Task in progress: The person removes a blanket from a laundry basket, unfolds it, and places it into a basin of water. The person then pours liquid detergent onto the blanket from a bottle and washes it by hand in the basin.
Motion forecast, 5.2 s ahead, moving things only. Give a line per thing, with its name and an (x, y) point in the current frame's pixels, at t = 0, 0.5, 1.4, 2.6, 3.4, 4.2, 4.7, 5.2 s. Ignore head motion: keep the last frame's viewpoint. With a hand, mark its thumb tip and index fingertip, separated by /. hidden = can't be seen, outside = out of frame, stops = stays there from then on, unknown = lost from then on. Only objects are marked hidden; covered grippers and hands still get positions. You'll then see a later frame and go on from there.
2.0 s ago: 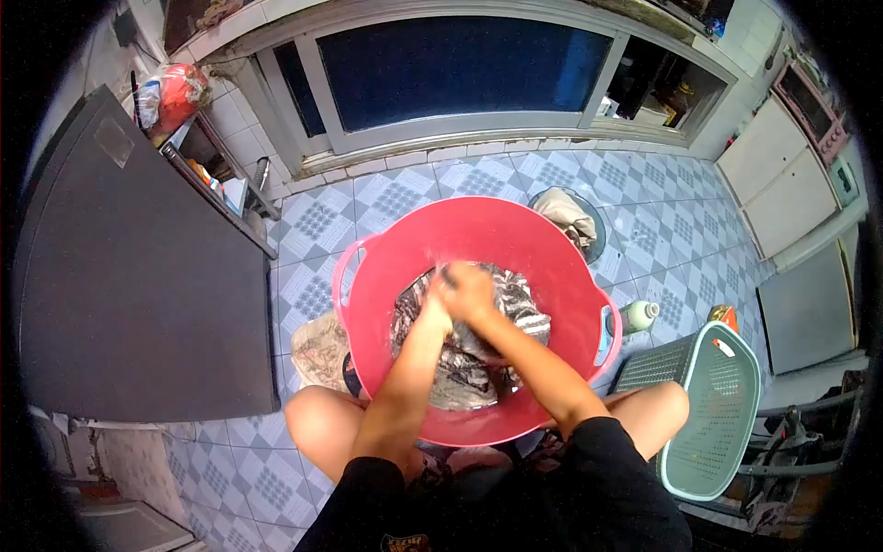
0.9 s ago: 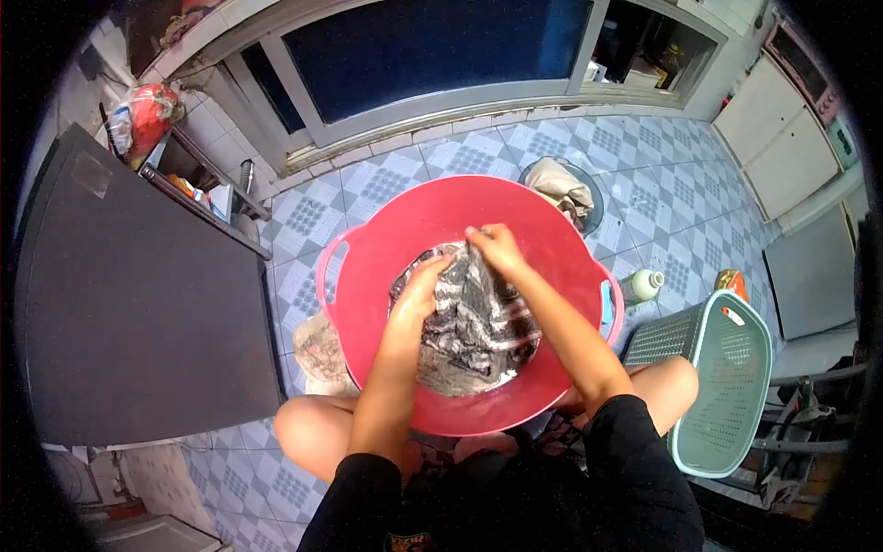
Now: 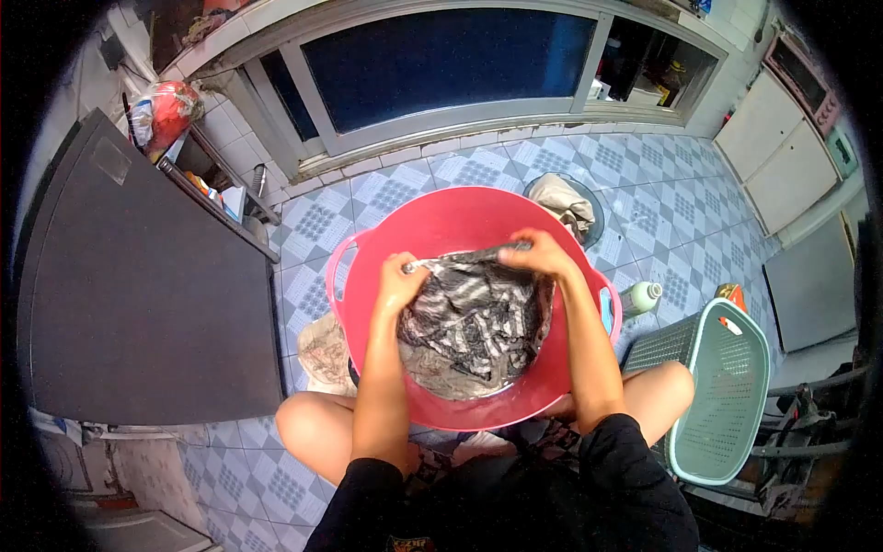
gray and white patterned blanket: (473, 315) (474, 314) (471, 320) (474, 317) (513, 301) (472, 325) (469, 320) (471, 313)
left hand: (425, 273)/(419, 271) (439, 269)/(455, 276) (453, 270)/(465, 262) (449, 298)/(452, 277) (463, 289)/(457, 260) (447, 278)/(468, 275) (453, 273)/(473, 273) (410, 260)/(427, 261)
right hand: (507, 253)/(520, 244) (431, 326)/(431, 311) (506, 247)/(516, 234) (485, 263)/(507, 274) (565, 197)/(549, 210) (453, 256)/(463, 267) (470, 243)/(476, 259) (482, 260)/(479, 255)

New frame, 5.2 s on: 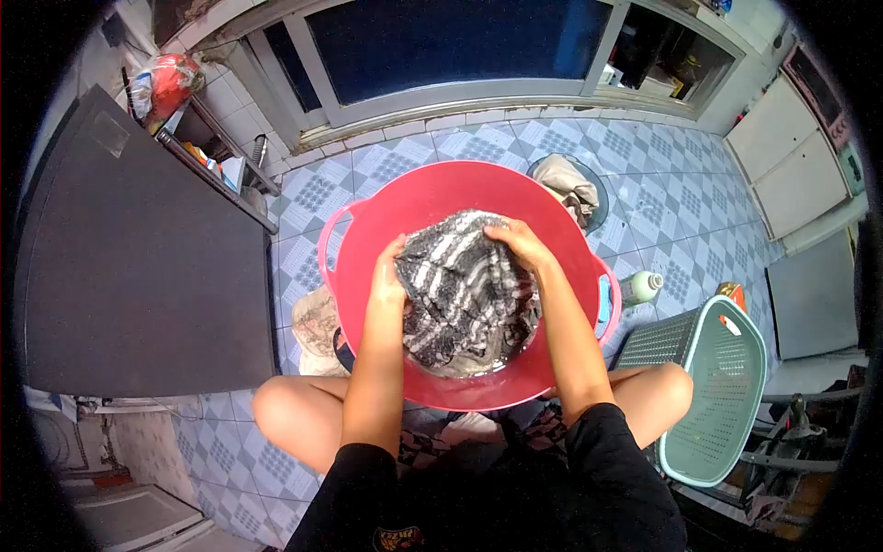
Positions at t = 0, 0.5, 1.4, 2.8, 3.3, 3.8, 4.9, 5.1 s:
left hand: (406, 233)/(424, 234) (444, 253)/(459, 253) (450, 246)/(457, 250) (431, 251)/(446, 258) (429, 255)/(444, 258) stops
right hand: (480, 236)/(477, 231) (438, 248)/(452, 246) (489, 210)/(491, 222) (431, 260)/(445, 263) (421, 282)/(429, 277) (422, 284)/(427, 279) (429, 252)/(440, 255) (419, 277)/(426, 277)

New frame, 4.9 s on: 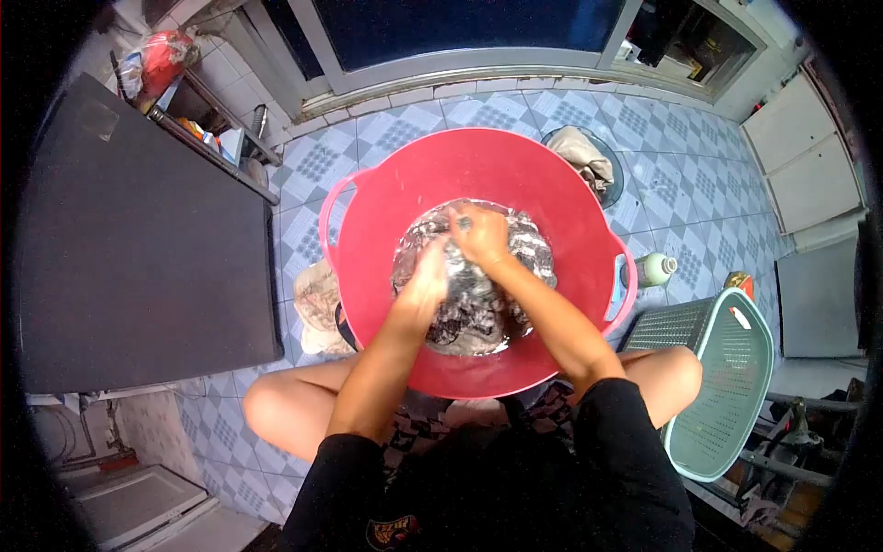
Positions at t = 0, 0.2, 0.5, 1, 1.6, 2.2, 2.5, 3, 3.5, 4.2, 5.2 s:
left hand: (441, 227)/(458, 230) (439, 233)/(458, 231) (446, 228)/(458, 232) (419, 214)/(438, 199) (435, 222)/(454, 226) (448, 225)/(458, 229) (440, 210)/(451, 214) (439, 228)/(441, 215) (442, 211)/(439, 204) (448, 218)/(442, 219) (446, 225)/(432, 219)
right hand: (436, 225)/(449, 228) (426, 252)/(433, 253) (457, 204)/(464, 212) (473, 227)/(474, 221) (418, 258)/(438, 258) (448, 224)/(453, 232) (467, 190)/(470, 208) (559, 162)/(536, 168) (467, 223)/(460, 206) (460, 218)/(466, 217) (456, 230)/(462, 229)

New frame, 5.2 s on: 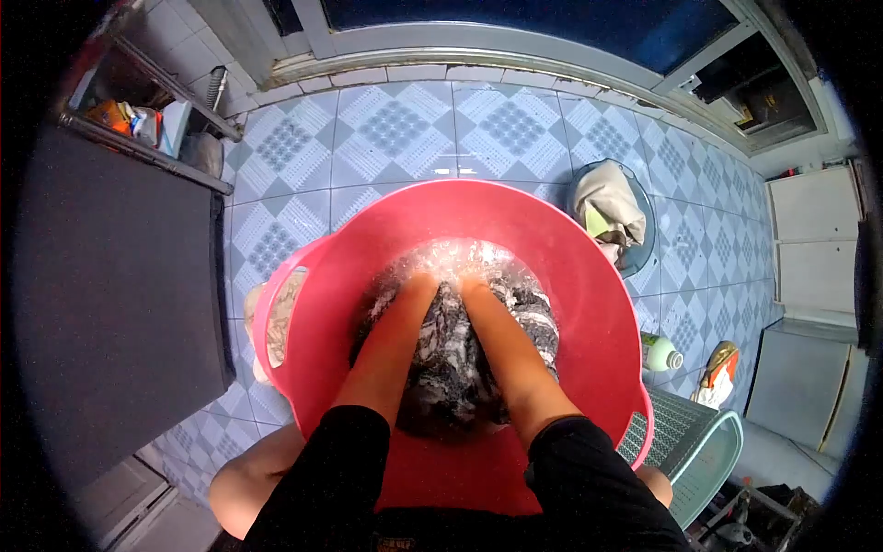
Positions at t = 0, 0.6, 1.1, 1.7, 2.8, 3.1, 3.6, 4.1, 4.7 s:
gray and white patterned blanket: (454, 345) (454, 343) (464, 406) (470, 399) (474, 394) (466, 404) (470, 409) (474, 390) (478, 385)
left hand: (434, 263)/(417, 249) (411, 253)/(412, 236) (405, 306)/(422, 297) (434, 316)/(464, 318) (402, 306)/(416, 296) (424, 303)/(442, 297) (453, 336)/(463, 332) (431, 311)/(465, 318) (397, 302)/(414, 299)
right hand: (446, 278)/(454, 274) (501, 269)/(506, 241) (542, 337)/(555, 294) (418, 414)/(431, 395) (519, 338)/(521, 324) (501, 382)/(496, 342) (450, 391)/(464, 393) (538, 299)/(516, 307) (582, 298)/(561, 301)

